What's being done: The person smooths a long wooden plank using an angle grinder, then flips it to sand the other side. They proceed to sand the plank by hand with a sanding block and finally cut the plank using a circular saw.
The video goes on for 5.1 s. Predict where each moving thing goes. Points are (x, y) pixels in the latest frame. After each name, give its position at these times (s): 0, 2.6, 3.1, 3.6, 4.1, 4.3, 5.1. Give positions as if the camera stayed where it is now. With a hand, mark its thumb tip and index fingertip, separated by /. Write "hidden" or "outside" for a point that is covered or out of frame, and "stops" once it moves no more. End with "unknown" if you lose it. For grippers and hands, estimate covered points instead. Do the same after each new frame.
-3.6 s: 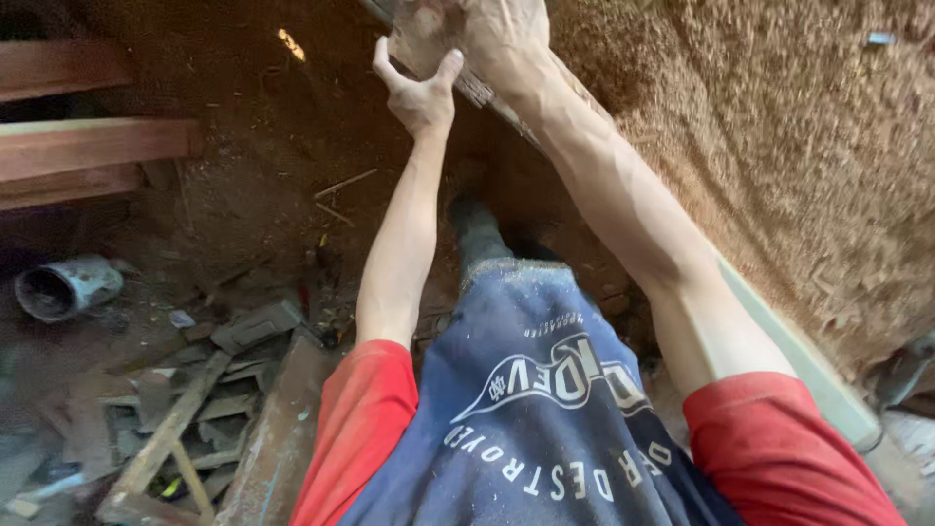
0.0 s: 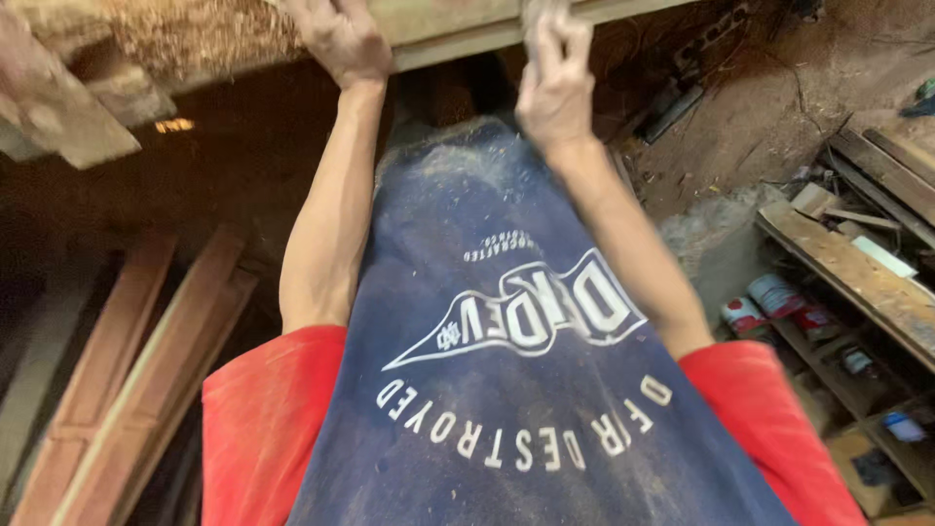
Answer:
pale wooden plank with pink filler patches: (584, 12) (491, 20) stops
putty knife with gray handle: (538, 22) (374, 50) (563, 5) (474, 41) (572, 1) (500, 45) (477, 85)
right hand: (542, 60)/(534, 15) (415, 96)/(378, 57) (495, 13)/(451, 1) (407, 58)/(382, 35) (574, 14)/outside outside (496, 24)/(494, 27)

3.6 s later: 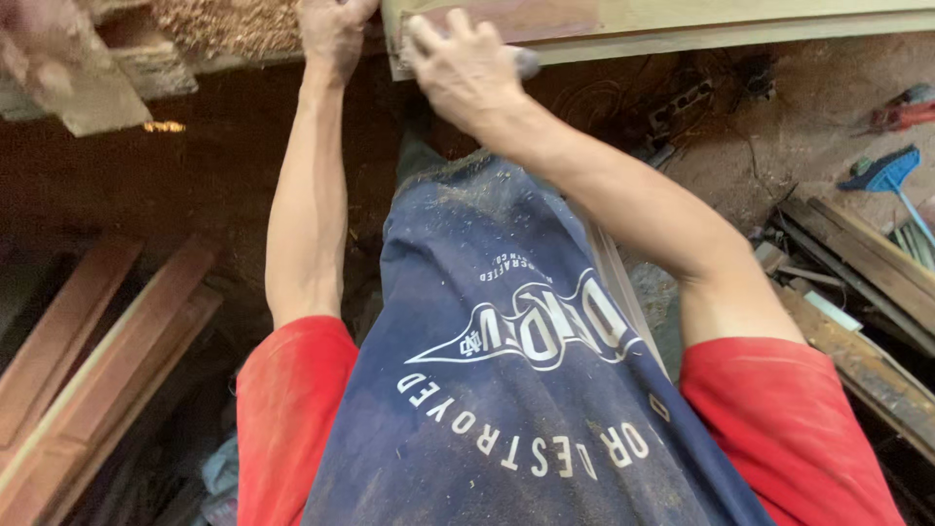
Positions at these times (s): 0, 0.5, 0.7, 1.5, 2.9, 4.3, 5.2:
putty knife with gray handle: (504, 58) (593, 33) (525, 66) (496, 104) (803, 16) outside outside
left hand: outside/(365, 3) outside outside outside (602, 18)/outside (648, 16)/outside (641, 15)/outside
right hand: (440, 68)/(419, 44) (595, 44)/(585, 30) (534, 10)/(521, 18) (518, 51)/(516, 53) (788, 31)/(808, 1) outside (730, 11)/outside

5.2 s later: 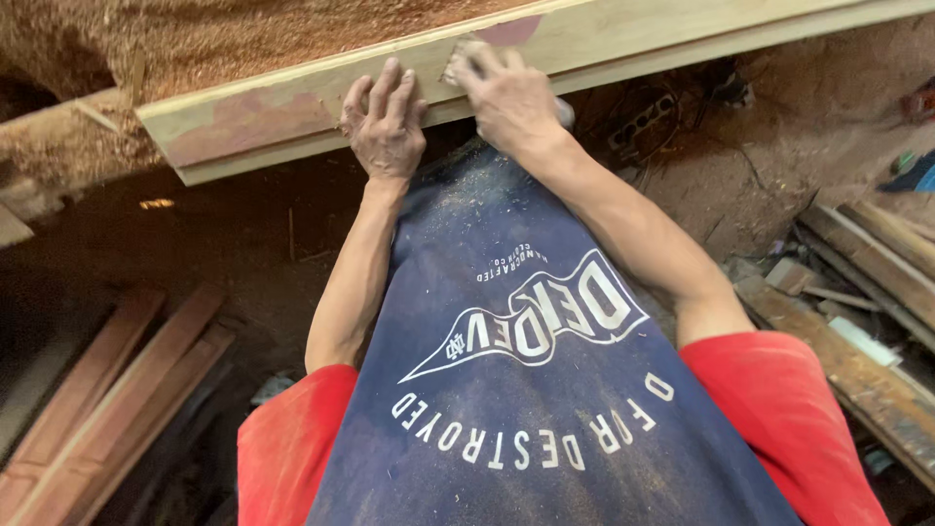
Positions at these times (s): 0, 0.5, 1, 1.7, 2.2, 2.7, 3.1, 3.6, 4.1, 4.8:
pale wooden plank with pink filler patches: (548, 51) (548, 51) (548, 51) (548, 51) (548, 51) (552, 74) (520, 82) (635, 61) (563, 88) (592, 42)
putty knife with gray handle: (475, 73) (553, 31) (532, 79) (799, 1) (755, 78) (776, 42) (794, 12) (802, 35) (684, 57) (693, 2)
left hand: (421, 100)/(409, 76) (417, 98)/(404, 77) (411, 100)/(404, 76) (408, 93)/(395, 73) (351, 137)/(347, 147) (387, 113)/(377, 108) (337, 60)/(336, 107) (364, 88)/(343, 127) (498, 69)/(459, 26) unknown
right hand: (488, 89)/(469, 60) (554, 56)/(545, 30) (525, 60)/(527, 51) (791, 12)/outside (763, 23)/(793, 36) outside outside (782, 9)/(791, 24) (682, 57)/(704, 48) (671, 41)/outside

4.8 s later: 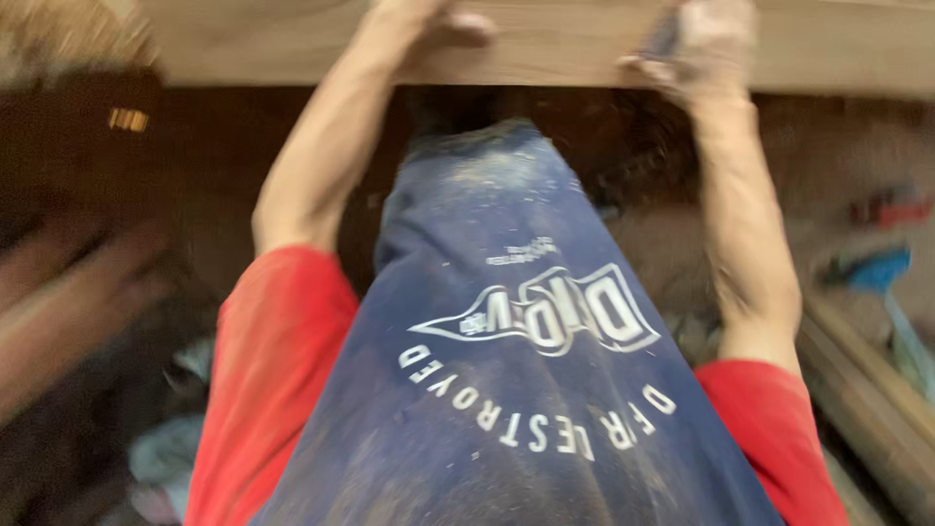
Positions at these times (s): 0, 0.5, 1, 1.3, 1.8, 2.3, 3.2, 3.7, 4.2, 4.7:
pale wooden plank with pink filler patches: (570, 41) (472, 30) (464, 34) (469, 25) (503, 28) (464, 10) (401, 137) (285, 318) (352, 443) (421, 434)
putty knife with gray handle: (665, 37) (575, 36) outside (637, 20) (686, 96) hidden hidden hidden (352, 443) (393, 377)
right hand: (642, 69)/(684, 27) (579, 66)/(611, 16) outside outside/(658, 7) (752, 32)/(731, 63) outside outside (296, 372)/(246, 345) (367, 443)/(335, 443) (411, 385)/(393, 371)

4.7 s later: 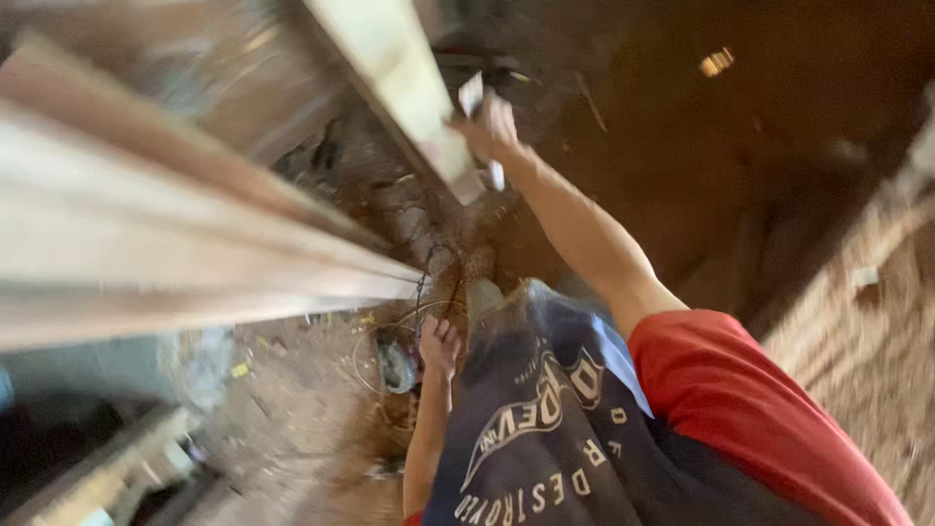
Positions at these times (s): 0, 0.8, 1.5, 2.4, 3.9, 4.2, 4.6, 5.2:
pale wooden plank with pink filler patches: (397, 80) (524, 20) stops
reddish-brown wooden plank: (168, 219) (168, 219) (168, 219) outside (836, 320) outside outside (543, 488)
putty knife with gray handle: (479, 117) (796, 100) hidden hidden hidden outside stops
left hand: (422, 316)/(432, 315) (566, 325)/(546, 318) (542, 269)/(525, 260) (366, 176)/(343, 164) (820, 280)/(808, 235) outside (652, 388)/(634, 373) (614, 464)/(639, 429)
right hand: (453, 129)/(480, 118) (798, 98)/(792, 91) (664, 195)/(663, 198) outside (842, 447)/(895, 457) (755, 507)/(734, 500) outside (544, 525)/(540, 493)

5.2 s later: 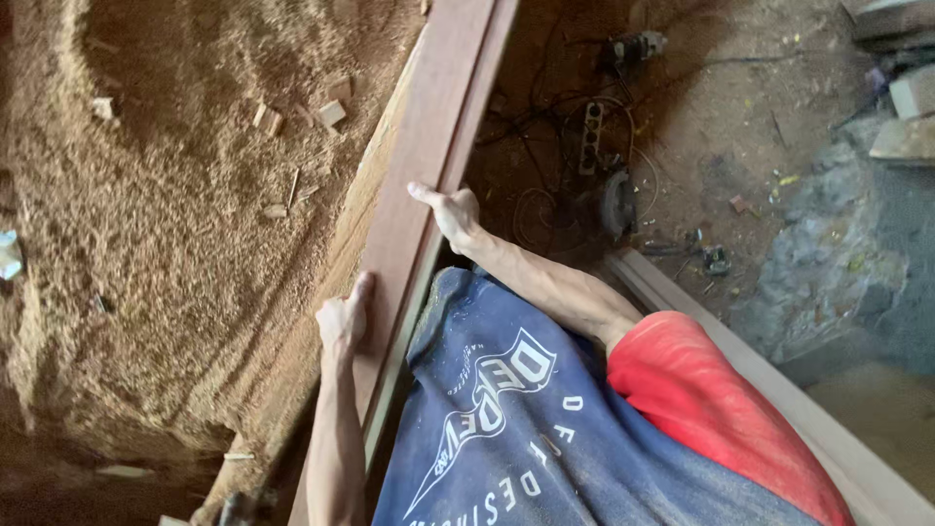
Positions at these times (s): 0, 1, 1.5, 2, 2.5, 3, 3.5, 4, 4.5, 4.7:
reddish-brown wooden plank: (416, 190) (367, 159) (365, 135) stops
red and silver circular saw: (608, 207) (608, 207) (608, 207) (603, 205) (567, 249) (487, 372) (358, 406) (321, 438) (315, 422) (310, 422)
left hand: (364, 275)/(358, 312) (360, 274)/(328, 210) (387, 242)/(334, 194) (367, 253)/(320, 196) (372, 228)/(338, 169) (346, 416)/(336, 409) (324, 409)/(320, 402) (298, 418)/(312, 411) (288, 413)/(299, 416) (285, 415)/(295, 419)
right hand: (413, 186)/(422, 193) (450, 203)/(465, 200) (567, 232)/(579, 236) (567, 217)/(589, 200) (565, 256)/(570, 249) (483, 394)/(482, 369) (389, 463)/(380, 433) (281, 472)/(294, 453) (275, 429)/(299, 438) (266, 432)/(291, 444)

